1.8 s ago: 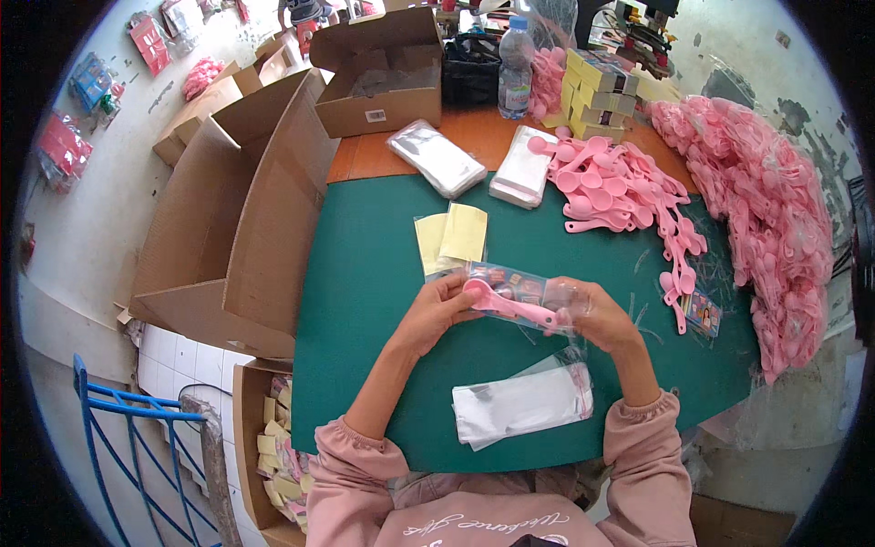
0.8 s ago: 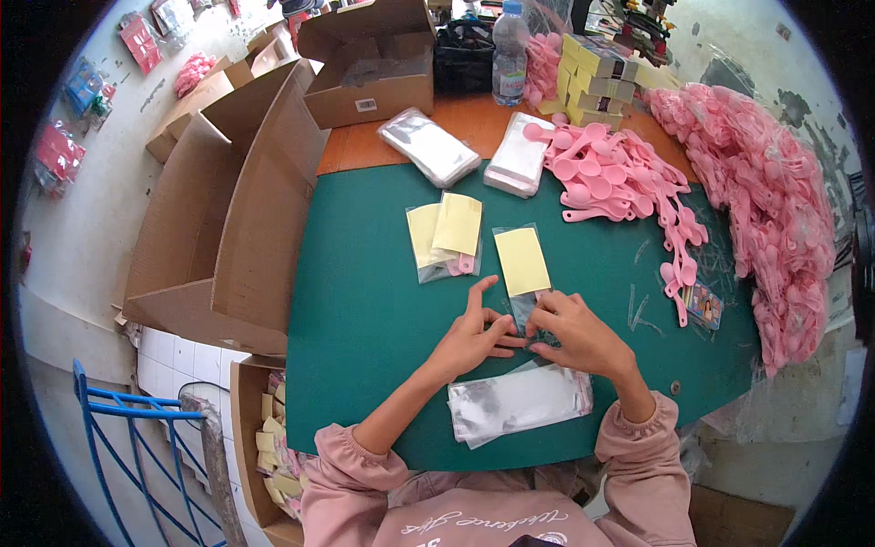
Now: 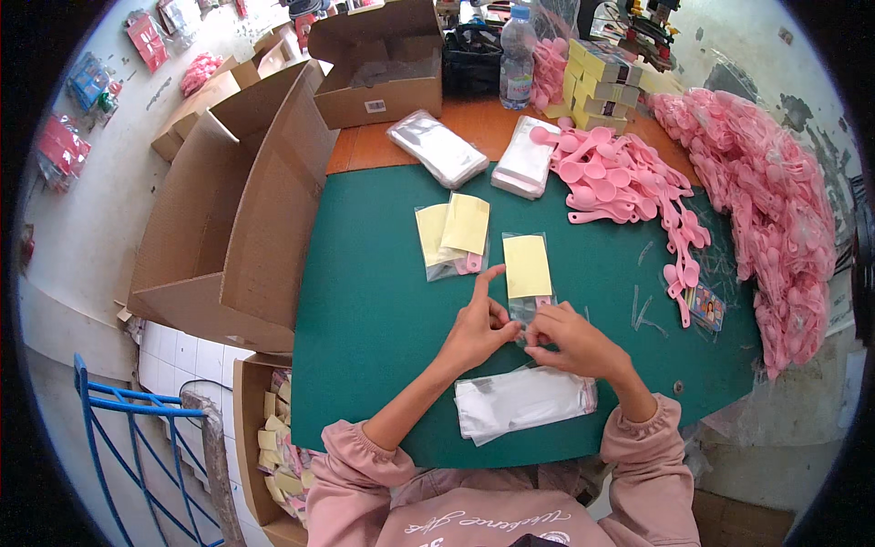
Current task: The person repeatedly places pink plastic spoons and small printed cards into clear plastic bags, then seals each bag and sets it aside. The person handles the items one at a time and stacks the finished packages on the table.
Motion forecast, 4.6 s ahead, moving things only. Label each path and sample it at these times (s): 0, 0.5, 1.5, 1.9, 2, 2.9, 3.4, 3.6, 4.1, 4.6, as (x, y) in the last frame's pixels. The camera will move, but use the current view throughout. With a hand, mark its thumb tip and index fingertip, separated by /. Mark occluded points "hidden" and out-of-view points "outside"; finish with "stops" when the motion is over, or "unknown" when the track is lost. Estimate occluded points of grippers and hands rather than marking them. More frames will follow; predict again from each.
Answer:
clear bag packed with spoon and card: (528, 280) (528, 280) (530, 275) (528, 276) (527, 276) (430, 238) stops
clear plastic bag: hidden hidden hidden hidden hidden (527, 389) (529, 392) (522, 385) (519, 355) (521, 351)
pink plastic spoon: hidden hidden hidden hidden hidden hidden hidden (683, 251) (600, 320) (599, 313)
left hand: (513, 327)/(499, 269) (515, 322)/(510, 282) (514, 320)/(506, 313) (509, 314)/(503, 305) (511, 314)/(506, 296) (455, 284)/(448, 258) (549, 371)/(555, 347) (541, 352)/(546, 338) (536, 329)/(533, 325) (533, 321)/(532, 311)
right hand: (532, 353)/(537, 344) (646, 266)/(655, 229) (553, 305)/(554, 309) (550, 306)/(555, 300) (550, 306)/(550, 292) (638, 324)/(633, 315) (674, 268)/(684, 262) (685, 264)/(693, 260) (623, 306)/(626, 287) (621, 313)/(635, 291)

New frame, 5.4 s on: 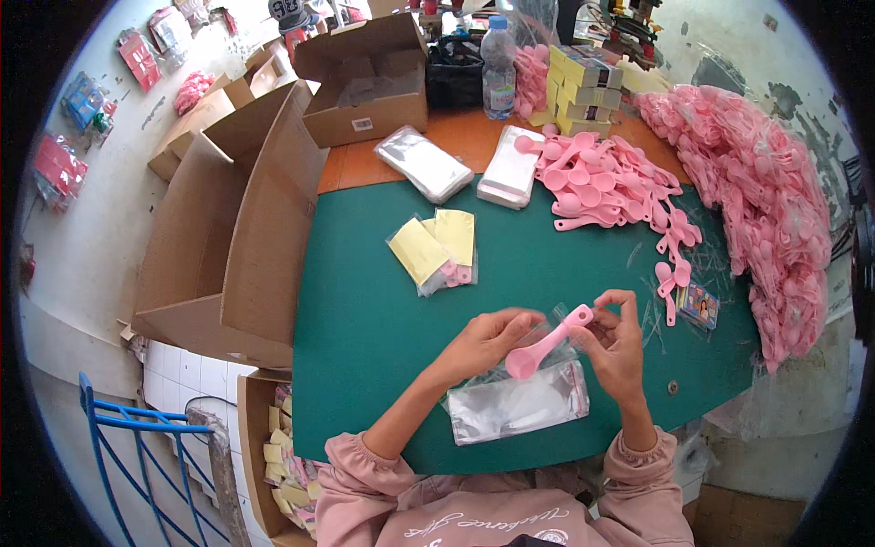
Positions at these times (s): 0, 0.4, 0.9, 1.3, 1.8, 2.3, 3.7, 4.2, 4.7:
clear plastic bag: (520, 356) (536, 326) (480, 286) (496, 312) (500, 334) (513, 350) (510, 287) stops
pink plastic spoon: (548, 342) (522, 352) (460, 327) (467, 342) (487, 349) (502, 365) hidden hidden hidden
printed card with yellow back: (699, 305) (699, 305) (699, 305) (701, 305) (563, 314) (534, 339) (507, 268) (503, 276) (504, 276)
left hand: (531, 323)/(543, 325) (534, 300)/(553, 313) (462, 261)/(486, 278) (494, 290)/(508, 308) (517, 299)/(523, 310) (538, 331)/(544, 305) (489, 310)/(508, 309) (489, 335)/(482, 299) (491, 337)/(489, 293)
right hand: (574, 326)/(590, 302) (617, 333)/(596, 314) (715, 304)/(726, 311) (721, 307)/(729, 304) (612, 303)/(616, 299) (549, 347)/(559, 330) (524, 331)/(511, 298) (519, 343)/(517, 324) (501, 362)/(505, 350)

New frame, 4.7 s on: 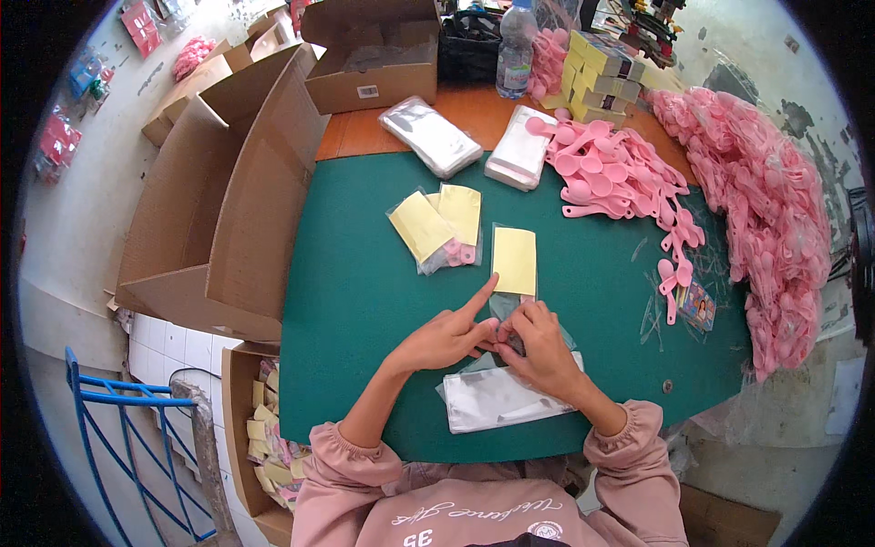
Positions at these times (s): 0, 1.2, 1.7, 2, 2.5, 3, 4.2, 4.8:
clear plastic bag: (514, 275) (516, 274) (522, 273) (519, 275) (518, 274) (481, 250) stops
pink plastic spoon: hidden (527, 294) (534, 307) (530, 312) (527, 312) (481, 285) stops
printed card with yellow back: (514, 260) (515, 258) (519, 268) (517, 271) (516, 270) (481, 244) stops
clear plastic bag: (512, 350) (512, 350) (512, 350) (512, 350) (512, 350) (512, 350) (525, 336) (523, 340)
pink plastic spoon: hidden hidden (671, 286) (671, 286) (671, 286) (670, 279) (584, 310) (564, 325)
left hand: (494, 322)/(494, 275) (493, 306)/(508, 304) (501, 322)/(500, 314) (500, 317)/(491, 312) (499, 314)/(494, 300) (473, 293)/(469, 258) (532, 319)/(535, 302) (538, 319)/(540, 325)
right hand: (502, 349)/(506, 336) (570, 318)/(583, 271) (539, 323)/(544, 313) (541, 313)/(542, 314) (541, 311)/(543, 297) (669, 287)/(661, 273) (611, 292)/(630, 277) (618, 289)/(623, 273)

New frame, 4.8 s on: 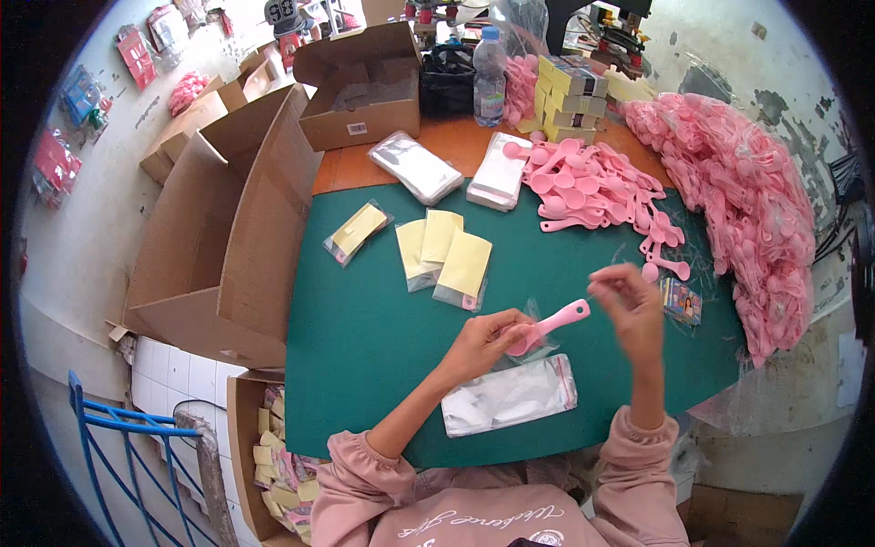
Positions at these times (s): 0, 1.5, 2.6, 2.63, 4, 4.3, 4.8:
clear plastic bag: (513, 345) (521, 312) (527, 313) (522, 311) (525, 287) (525, 288) (516, 295)
pink plastic spoon: (548, 327) (497, 340) (507, 322) (504, 318) hidden hidden (525, 319)
printed card with yellow back: (681, 301) (607, 263) (520, 310) (519, 309) (527, 281) (526, 283) (520, 283)
left hand: (526, 326)/(530, 333) (522, 290)/(533, 301) (485, 330)/(493, 287) (481, 325)/(489, 284) (504, 340)/(498, 302) (506, 338)/(500, 307) (496, 327)/(487, 296)
right hand: (599, 291)/(602, 276) (634, 269)/(634, 262) (551, 314)/(551, 309) (551, 313)/(552, 310) (526, 363)/(527, 347) (516, 362)/(521, 348) (547, 369)/(554, 356)

